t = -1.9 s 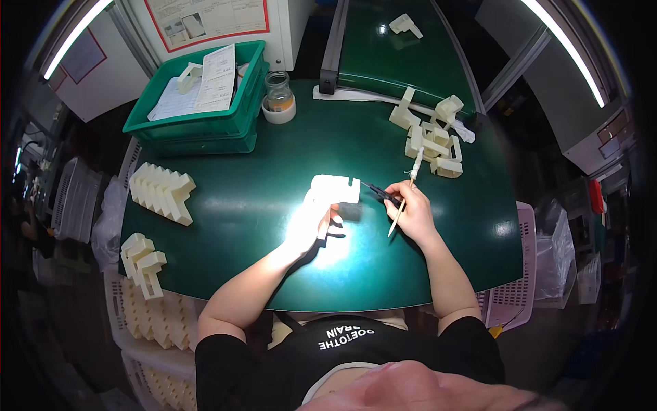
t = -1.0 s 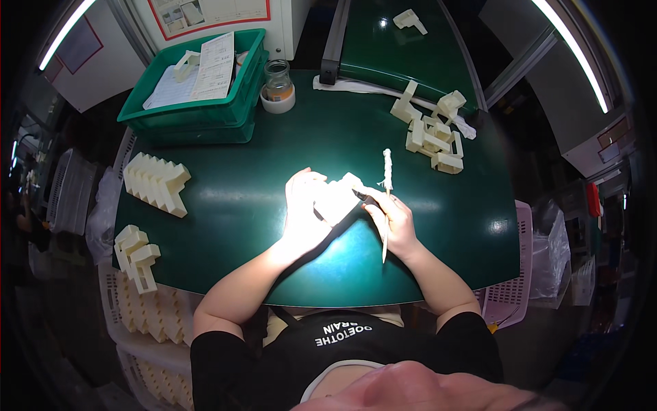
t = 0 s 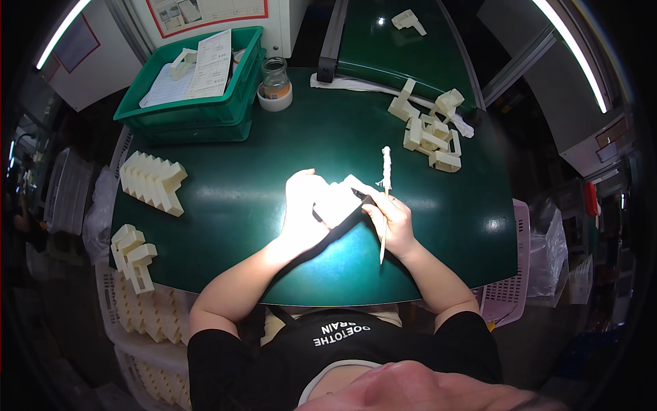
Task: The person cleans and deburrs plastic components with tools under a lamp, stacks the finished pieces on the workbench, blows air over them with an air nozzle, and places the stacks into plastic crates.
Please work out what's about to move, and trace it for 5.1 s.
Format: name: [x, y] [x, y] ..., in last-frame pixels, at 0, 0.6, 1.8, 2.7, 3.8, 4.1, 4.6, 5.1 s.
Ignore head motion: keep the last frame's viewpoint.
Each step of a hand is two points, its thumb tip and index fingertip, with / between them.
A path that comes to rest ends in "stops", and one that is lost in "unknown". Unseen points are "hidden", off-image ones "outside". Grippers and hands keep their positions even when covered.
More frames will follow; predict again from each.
black craft knife: [365, 198] [396, 176] stops
cloth-tipped wooden stick: [386, 202] [412, 182] [397, 206] [402, 238] hidden hidden [374, 199] [375, 196]
cream plastic bracket: [340, 200] [320, 177] [341, 194] [352, 203] [183, 188] [179, 179] stops
cream plastic bracket: [447, 157] [447, 157] [447, 157] [447, 157] [443, 149] [457, 157] [359, 211] [358, 207]
left hand: [338, 209]/[331, 189] [327, 193]/[319, 170] [340, 226]/[342, 199] [348, 228]/[340, 213] [196, 210]/[186, 203] [193, 203]/[179, 200] [219, 218]/[215, 206] [127, 260]/[107, 253]
right hand: [366, 207]/[365, 188] [395, 179]/[397, 159] [414, 198]/[399, 221] [389, 221]/[383, 239] [447, 151]/[456, 149] [461, 155]/[470, 156] [364, 212]/[371, 204] [362, 201]/[369, 199]

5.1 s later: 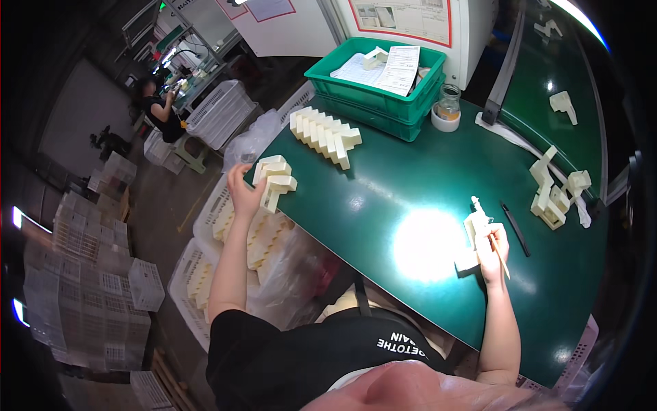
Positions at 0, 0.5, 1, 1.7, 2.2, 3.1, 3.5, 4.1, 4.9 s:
cloth-tipped wooden stick: [491, 236] [491, 237] [477, 250] [528, 227] [513, 235] [479, 266] [482, 262] [516, 242] [486, 273]
cream plastic bracket: [472, 242] [472, 244] [459, 260] [493, 217] [472, 226] [467, 218] [467, 218] [467, 220] [468, 232]
cream plastic bracket: [278, 190] [279, 176] stops
left hand: [264, 179]/[250, 164] [274, 177]/[262, 158] [392, 214]/[397, 179] [459, 225]/[470, 220] [464, 246]/[470, 237] [463, 238]/[471, 223] [454, 239]/[466, 221] [457, 249]/[460, 239] [461, 242]/[459, 231]
right hand: [479, 235]/[485, 237] [480, 234]/[485, 237] [464, 260]/[469, 254] [509, 236]/[523, 214] [497, 236]/[502, 229] [474, 253]/[468, 263] [476, 251]/[471, 260] [524, 239]/[507, 258] [481, 255]/[475, 268]

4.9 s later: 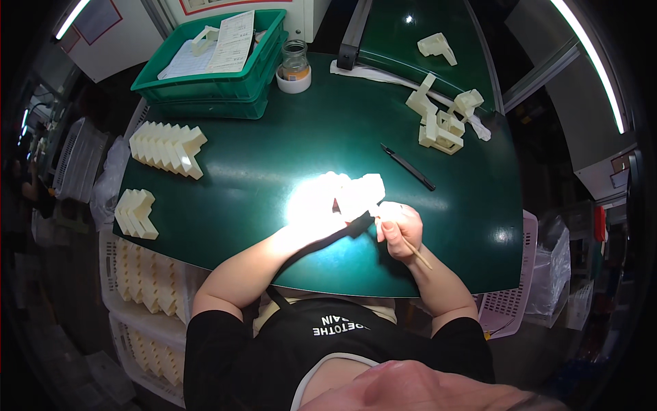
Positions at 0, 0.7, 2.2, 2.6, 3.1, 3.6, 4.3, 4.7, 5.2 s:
cloth-tipped wooden stick: [396, 232] [463, 161] [449, 161] [451, 160] hidden hidden [402, 193] [396, 194] [395, 218]
cream plastic bracket: [358, 195] [355, 199] [343, 170] [337, 165] [281, 187] [156, 214] stops
cream plastic bracket: [439, 135] [439, 135] [424, 138] [427, 137] [412, 145] [410, 144] [340, 161] [342, 167] [361, 172]
left hand: [354, 205]/[347, 196] [340, 224]/[355, 195] [316, 166]/[354, 177] [304, 154]/[356, 166] [260, 195]/[262, 194] [172, 239]/[159, 236] [347, 175]/[348, 164] [352, 191]/[342, 164] [362, 197]/[346, 163]
right hand: [383, 218]/[382, 230] [437, 152]/[453, 138] [428, 154]/[437, 150] [430, 151]/[437, 150] [423, 153]/[423, 150] [421, 151]/[421, 149] [393, 201]/[381, 180] [391, 191]/[387, 205] [395, 202]/[390, 210]

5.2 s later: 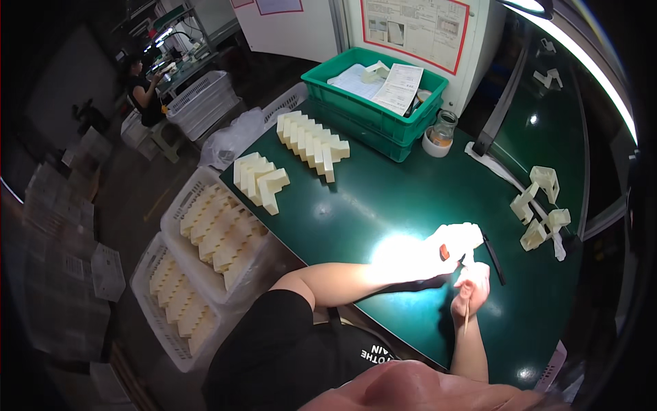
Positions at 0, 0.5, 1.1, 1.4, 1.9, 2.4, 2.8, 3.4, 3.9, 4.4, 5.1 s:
black craft knife: [494, 259] [494, 259] [494, 259] [494, 259] [494, 259] [494, 259] [490, 247] [490, 247] [485, 243] [479, 250] [477, 253]
cloth-tipped wooden stick: [468, 288] [488, 266] [484, 271] [494, 273] [491, 275] [510, 271] [503, 263] [500, 262] stops
cream plastic bracket: [459, 240] [459, 234] [452, 234] [458, 246] [458, 250] [454, 240] [457, 237] [451, 228] [448, 216] [333, 203] [278, 186]
left hand: [450, 261]/[450, 229] [451, 262]/[438, 259] [448, 262]/[453, 238] [444, 268]/[452, 256] [447, 271]/[449, 252] [444, 266]/[446, 248] [448, 261]/[454, 240] [434, 213]/[463, 238] [445, 225]/[453, 236] [324, 227]/[320, 217] [286, 213]/[263, 199]
right hand: [476, 274]/[467, 281] [485, 264]/[476, 274] [486, 263]/[475, 274] [511, 266]/[491, 288] [507, 271]/[486, 291] [514, 266]/[499, 270] [487, 260]/[497, 252] [484, 263]/[493, 253] [481, 260]/[490, 250] stops

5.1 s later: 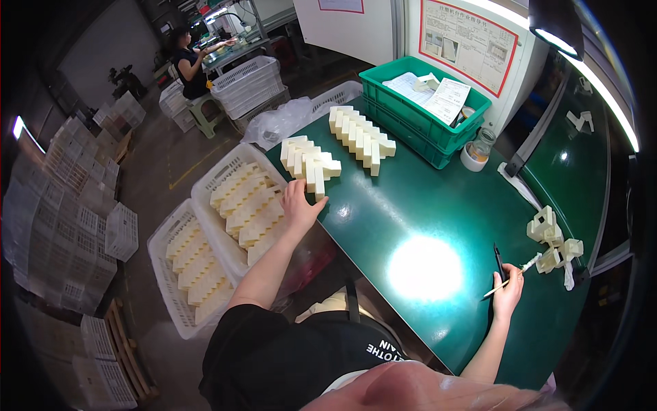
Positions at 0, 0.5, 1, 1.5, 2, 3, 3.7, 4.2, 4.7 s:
black craft knife: [499, 263] [500, 262] [513, 255] [513, 255] [513, 255] [513, 255] [513, 255] [504, 262] [497, 262]
cloth-tipped wooden stick: [512, 276] [514, 277] [525, 261] [530, 234] [500, 283] [495, 288] [501, 303] [510, 281] [501, 285]
cream plastic bracket: [547, 224] [547, 224] [547, 224] [512, 210] [480, 241] [476, 252] [478, 264] [472, 234] [477, 239]
left hand: [325, 199]/[305, 182] [364, 206]/[359, 187] [467, 272]/[473, 266] [469, 246]/[480, 254] [471, 267]/[477, 258] [463, 275]/[461, 254] [461, 279]/[464, 273] [463, 248]/[468, 232] [463, 254]/[473, 215]
right hand: [497, 275]/[505, 268] [498, 276]/[506, 270] [511, 255]/[523, 244] [515, 225]/[525, 210] [484, 283]/[487, 270] [495, 286]/[482, 294] [511, 297]/[487, 312] [494, 280]/[505, 270] [485, 277]/[494, 266]

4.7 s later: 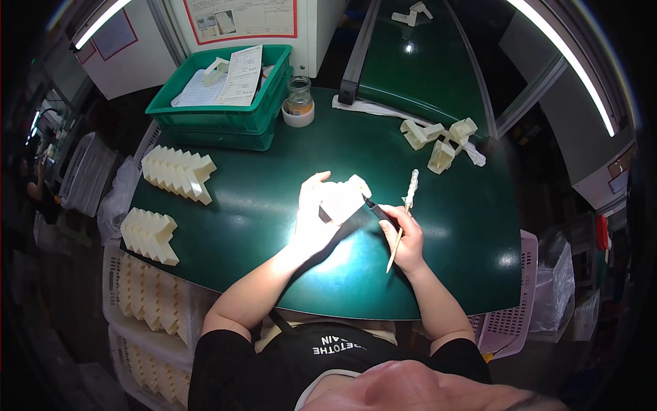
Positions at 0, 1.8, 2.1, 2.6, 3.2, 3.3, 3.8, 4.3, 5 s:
black craft knife: [379, 212] [406, 192] [407, 191] [399, 202] stops
cloth-tipped wooden stick: [403, 220] [410, 206] [411, 205] [421, 201] [430, 129] [423, 127] [401, 212] [409, 215] [382, 249]
cream plastic bracket: [344, 198] [295, 206] [209, 180] stops
cream plastic bracket: [419, 134] [419, 134] [419, 134] [419, 134] [416, 135] [412, 135] [343, 191] [348, 196] [353, 205]
left hand: [343, 217]/[326, 176] [282, 210]/[279, 207] [221, 201]/[209, 194] [337, 197]/[337, 182] [352, 210]/[356, 210] [353, 214]/[355, 205] [352, 221]/[341, 195] [350, 221]/[350, 212] [357, 232]/[348, 205]
right hand: [381, 223]/[383, 208] [391, 209]/[394, 200] [391, 209]/[394, 201] [402, 201]/[404, 197] [421, 139]/[421, 115] [414, 142]/[413, 117] [381, 217]/[379, 196] [413, 223]/[393, 211] [383, 237]/[379, 248]

